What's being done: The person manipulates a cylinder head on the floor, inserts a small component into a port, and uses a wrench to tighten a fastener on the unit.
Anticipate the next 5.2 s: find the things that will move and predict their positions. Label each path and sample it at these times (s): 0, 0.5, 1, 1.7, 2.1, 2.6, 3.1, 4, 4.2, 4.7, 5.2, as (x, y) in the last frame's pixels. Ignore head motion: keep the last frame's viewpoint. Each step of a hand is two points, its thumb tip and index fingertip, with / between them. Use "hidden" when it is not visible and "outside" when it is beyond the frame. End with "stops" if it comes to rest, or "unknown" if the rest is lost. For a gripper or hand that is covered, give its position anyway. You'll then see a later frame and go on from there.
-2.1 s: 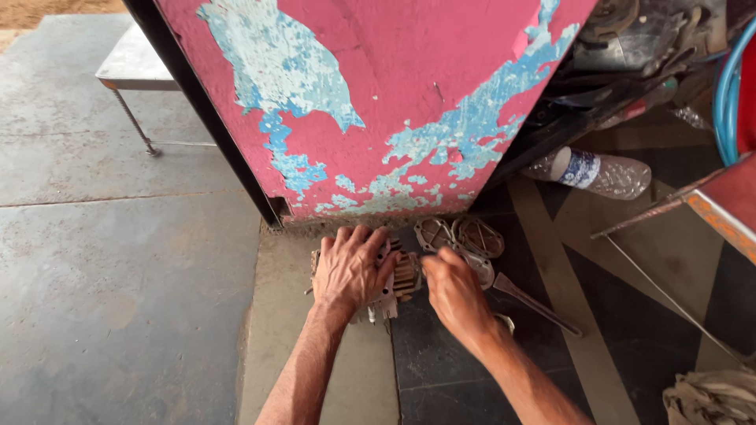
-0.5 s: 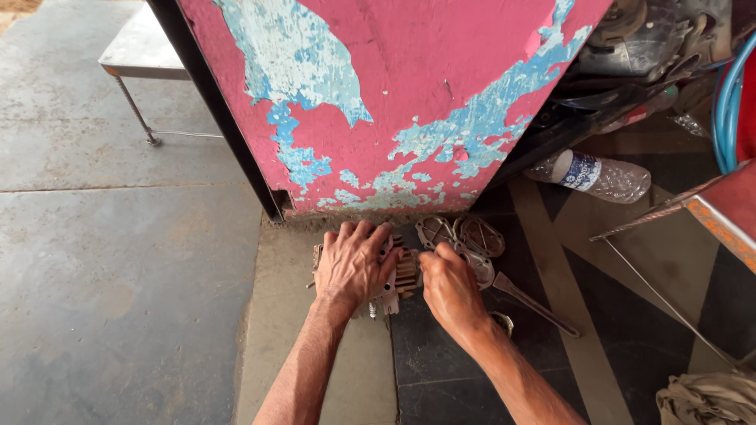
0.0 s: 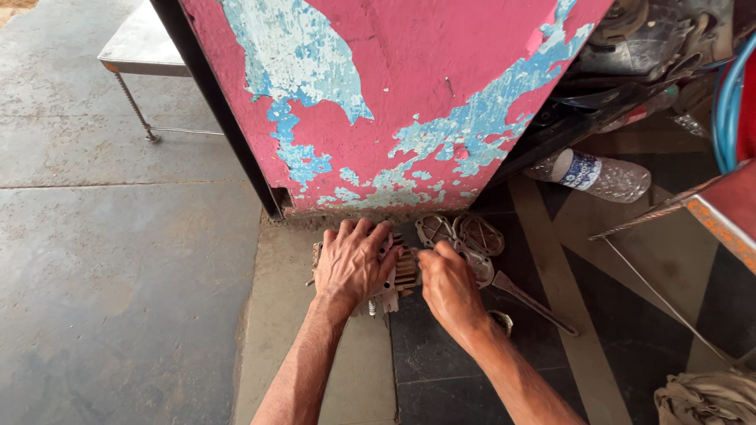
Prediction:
small metal scraper blade: (417, 254) (416, 254) (418, 258) (420, 264) (419, 260) (416, 251) (421, 259) stops
right hand: (428, 271)/(424, 261) (425, 262)/(425, 264) (428, 268)/(426, 269) (427, 272)/(425, 265) (429, 269)/(433, 275) (426, 261)/(425, 261) (429, 267)/(423, 263) (434, 270)/(433, 263) stops

